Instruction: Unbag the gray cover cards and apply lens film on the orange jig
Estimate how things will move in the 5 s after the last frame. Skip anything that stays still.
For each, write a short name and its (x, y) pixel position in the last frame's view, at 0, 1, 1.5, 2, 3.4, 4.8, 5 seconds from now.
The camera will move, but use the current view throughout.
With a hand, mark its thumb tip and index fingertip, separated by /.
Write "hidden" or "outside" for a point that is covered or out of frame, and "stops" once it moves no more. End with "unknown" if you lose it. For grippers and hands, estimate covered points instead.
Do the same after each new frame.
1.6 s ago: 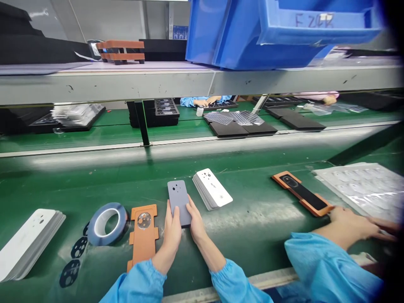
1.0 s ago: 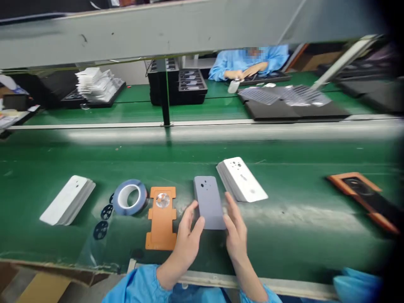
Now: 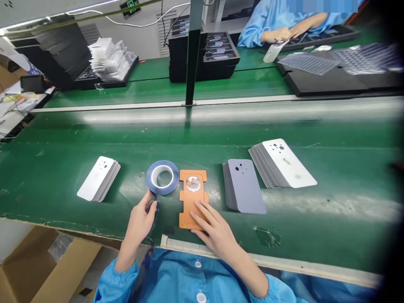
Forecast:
orange jig: (193, 199) (203, 227) stops
clear strip of lens films: (143, 203) (161, 213) (160, 202) (147, 196) stops
round black lens film: (141, 215) (163, 229) (164, 220) (169, 226) (201, 212) stops
round black lens film: (145, 198) (160, 207) (153, 204) (147, 201) (143, 204) stops
right hand: (196, 229)/(190, 213) (173, 221)/(168, 215) (172, 218)/(168, 217) (176, 221)/(177, 221) (205, 208)/(204, 203) (208, 218)/(207, 211) (207, 214)/(207, 210)

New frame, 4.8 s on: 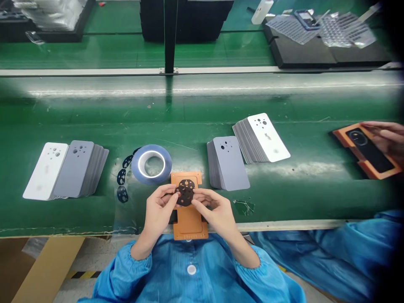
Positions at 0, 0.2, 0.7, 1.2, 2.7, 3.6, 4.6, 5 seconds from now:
round black lens film: (184, 196) (185, 194) (189, 209) (183, 201) (180, 207) (147, 204) stops
gray and white cover card: (232, 163) (232, 163) (232, 163) (232, 163) (232, 163) (232, 163) (263, 161) (197, 219)
left hand: (179, 194)/(177, 187) (180, 196)/(177, 188) (187, 207)/(188, 199) (181, 199)/(179, 197) (170, 205)/(171, 208) (142, 205)/(146, 199) (204, 216)/(204, 214) (191, 227)/(191, 220)
right hand: (194, 200)/(192, 193) (193, 195)/(192, 191) (193, 206)/(187, 206) (193, 200)/(190, 193) (185, 204)/(186, 196) (217, 204)/(216, 199) (273, 170)/(273, 165) (208, 216)/(218, 180)

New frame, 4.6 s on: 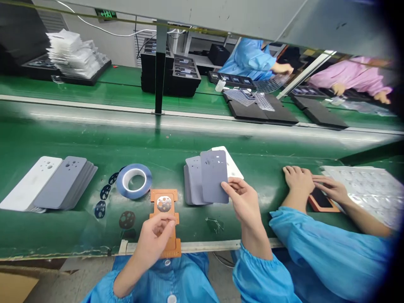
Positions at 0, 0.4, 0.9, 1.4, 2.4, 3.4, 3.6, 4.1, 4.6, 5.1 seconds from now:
round black lens film: (164, 204) hidden hidden hidden (153, 199) (172, 130) (171, 133) (178, 133) stops
round black lens film: (128, 220) (128, 220) (128, 220) (128, 220) (128, 220) (128, 220) (128, 220) (126, 219) (128, 222) (164, 197)
gray and white cover card: (215, 177) (168, 226) (165, 223) (162, 213) (151, 217) (173, 137) (173, 140) (180, 139) stops
left hand: (174, 222)/(175, 222) (163, 235)/(164, 232) (159, 254)/(161, 231) (158, 252)/(164, 236) (144, 222)/(145, 208) (114, 225)/(113, 216) (123, 229)/(119, 215) (124, 225)/(120, 213) (128, 225)/(125, 215) (148, 207)/(149, 203)
right hand: (222, 183)/(224, 181) (178, 223)/(187, 192) (176, 207)/(165, 196) (161, 221)/(158, 205) (163, 234)/(161, 213) (172, 137)/(175, 135) (175, 141)/(179, 137) (183, 184)/(187, 179) (137, 225)/(139, 213) (171, 194)/(167, 192)

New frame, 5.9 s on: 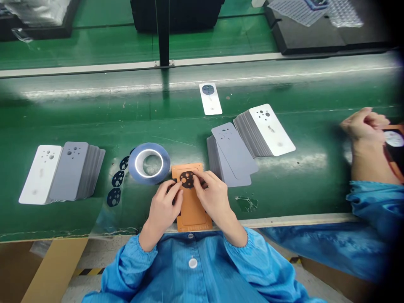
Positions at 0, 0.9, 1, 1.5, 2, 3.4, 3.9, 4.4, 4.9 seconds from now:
gray and white cover card: (235, 151) (235, 151) (235, 151) (255, 146) (214, 211) (190, 215) (195, 211) (189, 192) (189, 189)
left hand: (179, 192)/(183, 182) (178, 190)/(180, 185) (177, 191)/(178, 186) (176, 196)/(175, 190) (190, 224)/(188, 223) (189, 220)/(193, 220) (194, 234)/(193, 219) (192, 229)/(194, 214) (193, 227)/(193, 217)
right hand: (197, 176)/(191, 172) (227, 181)/(222, 170) (235, 169)/(240, 156) (265, 159)/(271, 147) (214, 199)/(213, 177) (213, 245)/(207, 195) (205, 201)/(195, 186) (190, 201)/(185, 182) (171, 202)/(180, 175)

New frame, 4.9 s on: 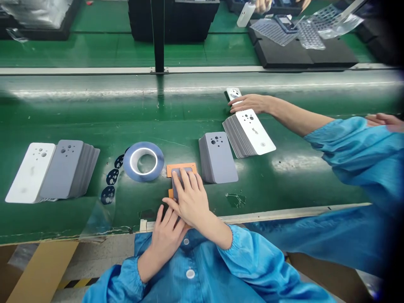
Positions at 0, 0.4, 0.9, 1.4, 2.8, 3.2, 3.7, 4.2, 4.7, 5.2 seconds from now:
orange jig: (182, 192) (182, 192) (182, 192) (188, 201) (181, 172) (181, 172) (181, 172) (183, 172) (174, 187) (174, 187)
blue tape roll: (143, 162) (143, 162) (143, 162) (143, 162) (143, 162) (143, 162) (133, 154) (116, 149) stops
clear strip of lens films: (112, 181) (112, 181) (112, 181) (112, 181) (124, 183) (121, 185) (116, 179) (109, 172) stops
round black lens film: hidden hidden (178, 182) (192, 83) (205, 82) stops
round black lens film: (108, 194) (108, 194) (108, 194) (108, 194) (123, 199) (126, 204) (181, 161) (185, 156) (173, 171) (172, 172)
gray and white cover card: (182, 185) (185, 193) (181, 209) (194, 94) (207, 88) stops
left hand: (185, 223)/(186, 213) (187, 230)/(189, 212) (171, 201)/(161, 186) (196, 224)/(188, 194) (112, 197)/(123, 200) (106, 193)/(110, 186) (145, 169)/(144, 163) (189, 189)/(179, 162) (159, 186)/(158, 178) (161, 173)/(159, 174)
right hand: (165, 198)/(173, 173) (180, 207)/(185, 184) (188, 213)/(187, 187) (202, 95)/(202, 79) (125, 196)/(119, 187) (129, 206)/(124, 206) (190, 158)/(189, 159) (193, 155)/(191, 156) (179, 168)/(179, 166) (177, 168)/(178, 165)

